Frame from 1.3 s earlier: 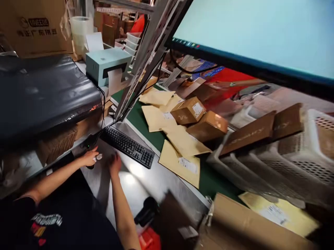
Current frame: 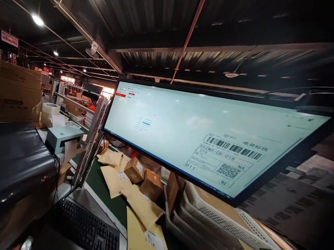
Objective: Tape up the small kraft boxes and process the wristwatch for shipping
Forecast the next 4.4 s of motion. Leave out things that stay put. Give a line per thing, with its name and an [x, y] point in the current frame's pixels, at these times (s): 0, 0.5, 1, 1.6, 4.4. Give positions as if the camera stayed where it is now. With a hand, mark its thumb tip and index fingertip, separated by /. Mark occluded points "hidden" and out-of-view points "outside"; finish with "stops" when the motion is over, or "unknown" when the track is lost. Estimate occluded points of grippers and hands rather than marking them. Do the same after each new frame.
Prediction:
silver wristwatch with white tag: hidden hidden [41, 235] [51, 227] outside

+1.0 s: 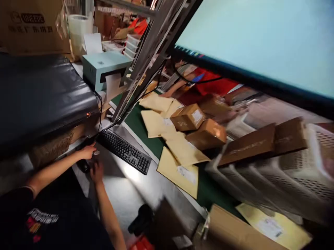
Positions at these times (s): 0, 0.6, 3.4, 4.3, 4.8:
silver wristwatch with white tag: [96, 152] [101, 148] [101, 166] [121, 175] [122, 166]
left hand: [93, 157]/[96, 157] [97, 151]/[100, 151] [103, 177]/[105, 167] [127, 195]/[125, 177] [129, 184]/[124, 167]
right hand: [96, 166]/[97, 163] [110, 150]/[110, 144] [104, 177]/[105, 167] [139, 186]/[138, 184] [133, 174]/[137, 170]

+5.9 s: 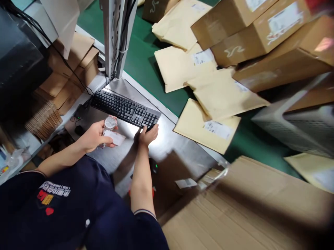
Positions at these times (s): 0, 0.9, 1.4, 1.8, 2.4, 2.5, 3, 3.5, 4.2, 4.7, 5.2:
left hand: [116, 142]/[115, 124] [110, 139]/[110, 126] [110, 138]/[110, 126] [108, 139]/[109, 128] [110, 140]/[110, 128] [110, 140]/[110, 128] [109, 139]/[109, 127] [110, 140]/[109, 128] [108, 140]/[108, 128] [110, 142]/[110, 130] [107, 142]/[109, 131]
right hand: [145, 127]/[156, 124] [140, 125]/[144, 122] [140, 126]/[148, 122] [144, 129]/[153, 127] [141, 127]/[146, 123] [141, 123]/[146, 119] [137, 126]/[142, 121] [138, 128]/[143, 124] [143, 121]/[150, 116] [138, 127]/[145, 122] [139, 129]/[148, 125]

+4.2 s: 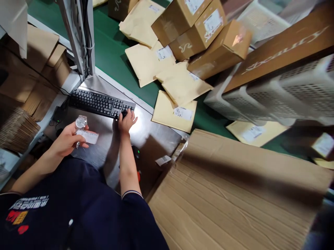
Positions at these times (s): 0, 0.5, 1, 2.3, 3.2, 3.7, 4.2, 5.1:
silver wristwatch with white tag: [81, 125] [84, 126] [84, 127] [82, 128] [77, 126] [76, 125] [73, 141] [63, 153]
right hand: [122, 115]/[127, 110] [119, 121]/[124, 115] [119, 122]/[127, 118] [119, 120]/[122, 117] [107, 111]/[111, 105] [99, 129]/[100, 125] [79, 148]/[81, 143] [62, 159]/[67, 157]

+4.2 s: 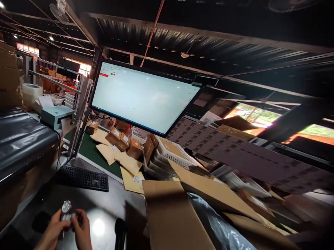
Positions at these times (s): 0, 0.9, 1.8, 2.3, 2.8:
silver wristwatch with white tag: [66, 209] [57, 224] [75, 206] [81, 199] [82, 199]
left hand: [71, 220]/[71, 210] [56, 231]/[63, 217] [78, 212]/[75, 218] [83, 204]/[81, 209] [84, 204]/[82, 211]
right hand: [72, 217]/[73, 214] [56, 233]/[57, 234] [77, 217]/[76, 217] [83, 210]/[85, 206] [82, 211]/[81, 208]

